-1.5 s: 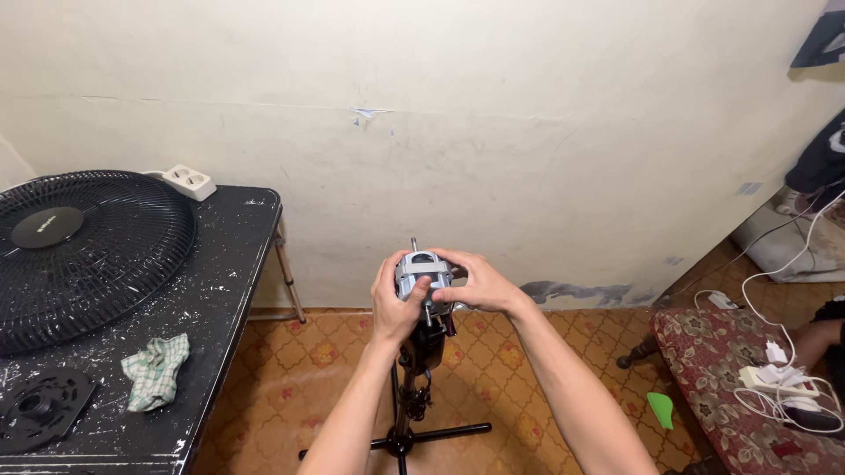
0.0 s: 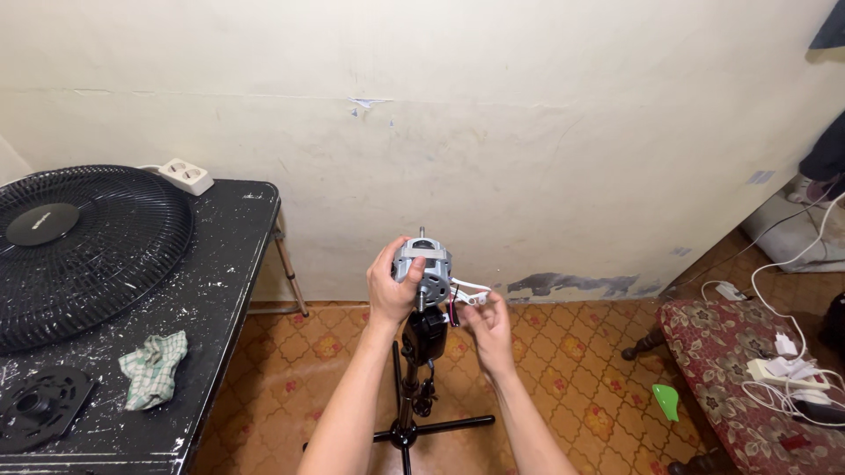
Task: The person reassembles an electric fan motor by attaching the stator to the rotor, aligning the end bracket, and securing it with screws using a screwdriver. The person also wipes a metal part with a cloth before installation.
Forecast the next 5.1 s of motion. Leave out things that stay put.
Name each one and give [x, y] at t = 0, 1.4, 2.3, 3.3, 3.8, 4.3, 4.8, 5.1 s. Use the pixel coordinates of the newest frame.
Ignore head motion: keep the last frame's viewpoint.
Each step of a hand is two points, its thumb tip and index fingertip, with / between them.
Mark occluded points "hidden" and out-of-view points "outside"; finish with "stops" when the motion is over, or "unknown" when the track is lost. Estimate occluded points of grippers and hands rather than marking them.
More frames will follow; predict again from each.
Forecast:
silver fan motor: [424, 268] [418, 269] [416, 266] [419, 268] [427, 276] [421, 294] [430, 251] [427, 240]
black fan stand: [420, 351] [420, 351] [420, 351] [420, 351] [420, 351] [410, 387] [410, 348] [410, 332]
left hand: [423, 258]/[408, 240] [416, 260]/[404, 243] [416, 264]/[398, 244] [427, 305]/[409, 258] [436, 319]/[407, 261] [450, 364]/[403, 289] [443, 319]/[424, 267] [441, 304]/[419, 252]
right hand: [467, 307]/[475, 289] [474, 287]/[466, 276] [427, 291]/[422, 239] [438, 291]/[427, 240] [469, 310]/[485, 288] [443, 327]/[430, 258] [449, 279]/[440, 222] [441, 271]/[437, 215]

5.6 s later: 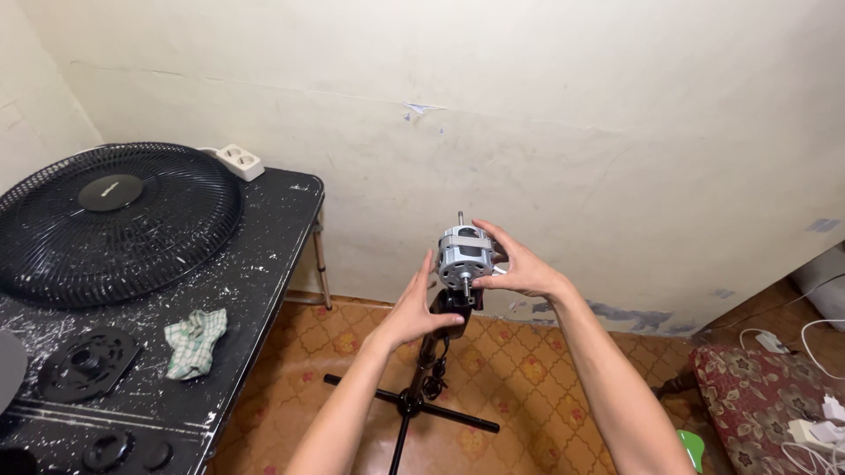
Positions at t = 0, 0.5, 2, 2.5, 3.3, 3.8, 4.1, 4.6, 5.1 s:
silver fan motor: [463, 256] [473, 271] stops
black fan stand: [433, 346] [447, 333] stops
red-handled screwdriver: hidden hidden outside outside [135, 427] [249, 293] [236, 284] [244, 306] [234, 311]
green checked cloth: [194, 343] [194, 343] [194, 343] [194, 343] [194, 343] [194, 343] [218, 331] [196, 357] [190, 352]
left hand: [461, 322]/[424, 248] [448, 308]/[419, 234] outside outside [185, 387]/[160, 374] [222, 319]/[231, 314] [258, 344]/[234, 319] [264, 340]/[204, 337] [243, 332]/[202, 331]
right hand: [474, 287]/[474, 221] [481, 280]/[495, 208] [219, 392]/[189, 387] [232, 383]/[201, 374] [240, 397]/[230, 355] [281, 308]/[277, 282] [267, 295]/[259, 274] [264, 317]/[261, 298] [257, 328]/[257, 288]

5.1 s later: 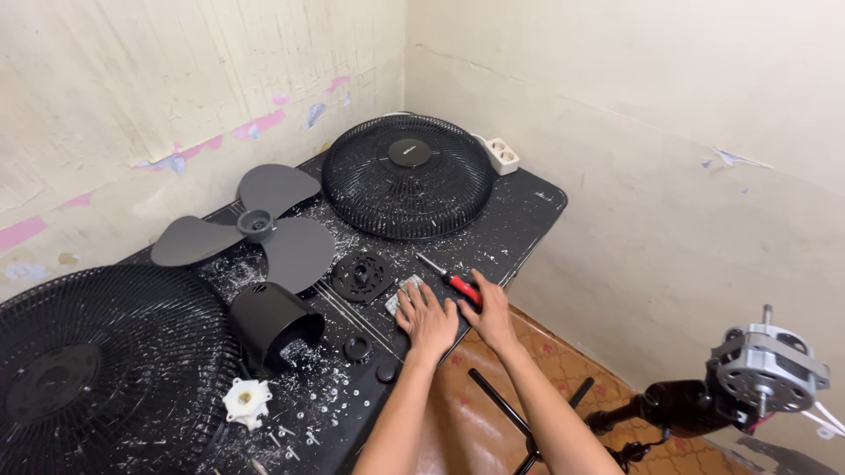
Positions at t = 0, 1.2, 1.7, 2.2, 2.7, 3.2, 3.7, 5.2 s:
small orange screwdriver: outside outside outside outside outside [416, 354] [410, 343] [414, 344]
green checked cloth: [404, 294] [428, 292] [428, 292] [428, 292] [428, 292] [428, 292] [427, 284] [490, 252]
thin metal rod: [255, 472] [255, 472] [255, 472] [266, 455] [344, 363] [420, 312] [419, 320] [419, 320]
left hand: [448, 299]/[417, 282] [255, 473]/[259, 467] outside/[248, 467] outside/[237, 474] [241, 458]/[273, 437] [403, 342]/[415, 335] [400, 343]/[410, 331] [399, 334]/[413, 335]
right hand: [458, 302]/[473, 269] [435, 335]/[428, 317] [425, 360]/[413, 340] outside/[292, 454] [353, 381]/[364, 374] [431, 326]/[443, 321] [437, 306]/[446, 297] [448, 301]/[443, 279]

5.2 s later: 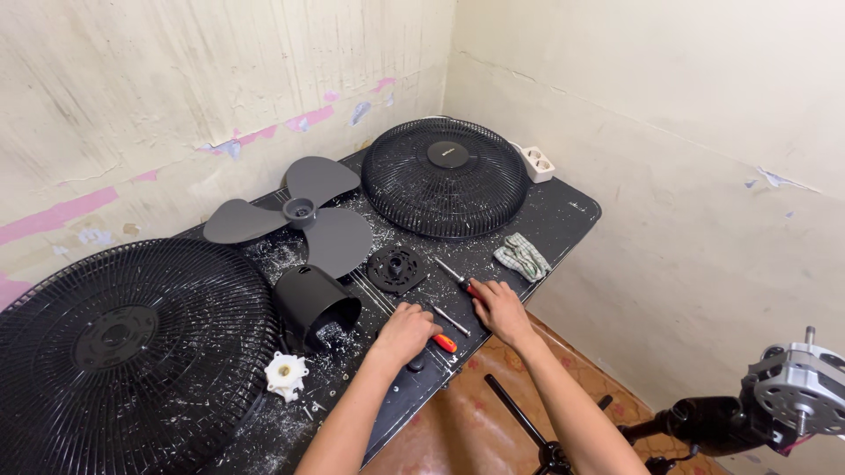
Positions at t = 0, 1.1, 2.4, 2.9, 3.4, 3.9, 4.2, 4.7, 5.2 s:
small orange screwdriver: [442, 340] [443, 318] [455, 306] [453, 319] stops
left hand: [427, 330]/[439, 333] [425, 310]/[436, 305] [373, 349]/[381, 336] [313, 389]/[316, 379] [305, 413]/[309, 399] [324, 393]/[331, 381] [318, 395]/[328, 383] [293, 405]/[305, 389] [294, 411]/[307, 398]
right hand: [475, 302]/[472, 280] [456, 336]/[460, 328] [464, 321]/[472, 306] [453, 334]/[453, 316] [423, 371]/[414, 356] [441, 375]/[432, 362] [445, 379]/[436, 367] [433, 389]/[422, 377] [430, 391]/[419, 380]

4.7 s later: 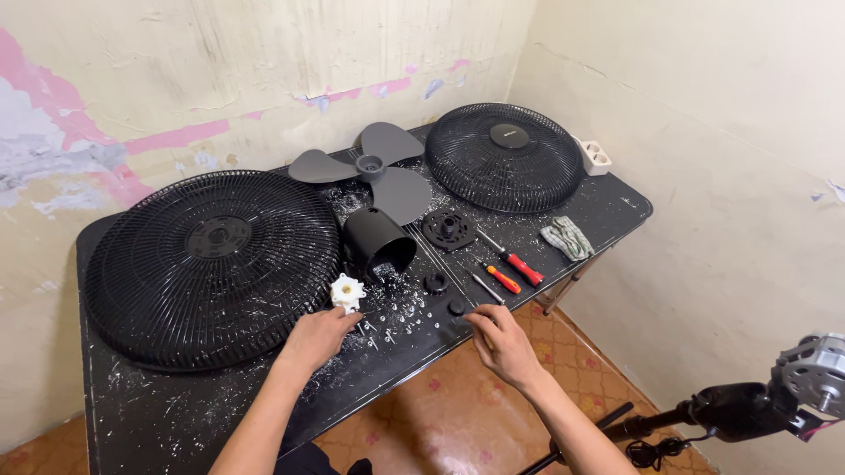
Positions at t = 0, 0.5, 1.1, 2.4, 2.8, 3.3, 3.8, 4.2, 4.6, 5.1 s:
silver screw: hidden hidden hidden [500, 302] [491, 307] [487, 311] [484, 312] [483, 314] [500, 315] [589, 349]
left hand: [346, 327]/[358, 317] [345, 334]/[358, 325] [372, 313]/[368, 309] [479, 294]/[491, 294] [355, 317]/[355, 312] [365, 326]/[362, 321] [365, 325]/[363, 319] [367, 310]/[366, 306] [482, 303]/[486, 293] [577, 298]/[623, 294]
right hand: [475, 330]/[468, 317] [471, 332]/[464, 319] [475, 329]/[469, 316] [512, 307]/[512, 302] [501, 308]/[500, 304] [496, 312]/[498, 307] [494, 314]/[495, 309] [491, 315]/[492, 311] [512, 322]/[514, 316] [598, 357]/[605, 341]

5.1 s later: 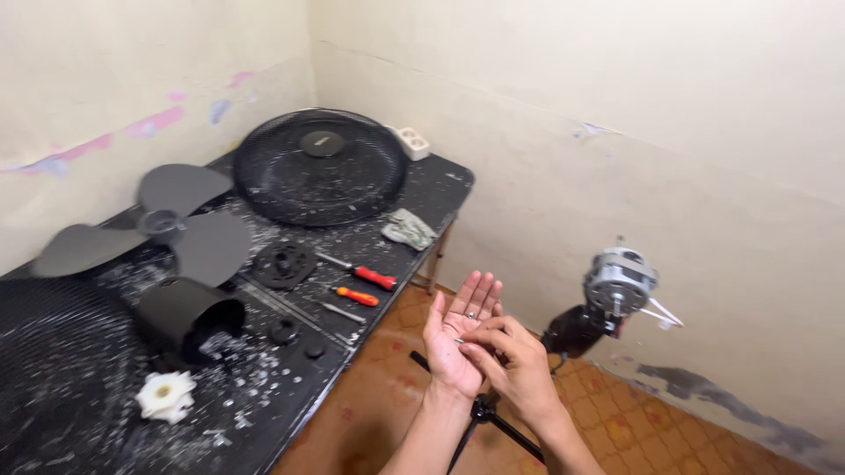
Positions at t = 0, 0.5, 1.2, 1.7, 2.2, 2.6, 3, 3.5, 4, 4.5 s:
silver fan motor: [621, 281] [621, 281] [621, 281] [621, 281] [621, 281] [621, 281] [621, 281] [621, 281] [633, 294] [626, 301]
black fan stand: [565, 336] [565, 336] [565, 336] [565, 336] [565, 336] [565, 336] [565, 336] [565, 336] [599, 336] [611, 355]
silver screw: [461, 342] [547, 358] [582, 354] [609, 357] [636, 356] [633, 368] [664, 357] [625, 350] hidden hidden
small metal nut: [470, 315] [519, 327] [592, 344] [620, 345] [646, 345] hidden hidden hidden hidden hidden
left hand: [439, 294]/[477, 275] [523, 295]/[583, 292] [549, 293]/[623, 288] [560, 295]/[643, 283] [592, 291]/[676, 283] [593, 305]/[673, 303] [552, 295]/[569, 307] [552, 358]/[548, 298] [578, 365]/[572, 334] [610, 375]/[578, 347]
right hand: [469, 349]/[470, 332] [565, 339]/[568, 328] [647, 352]/[632, 339] [687, 418]/[666, 384] [654, 390]/[663, 373] [638, 377]/[644, 365] [671, 363]/[664, 360] [628, 352]/[615, 346] [615, 351]/[607, 350] [625, 337]/[622, 331]

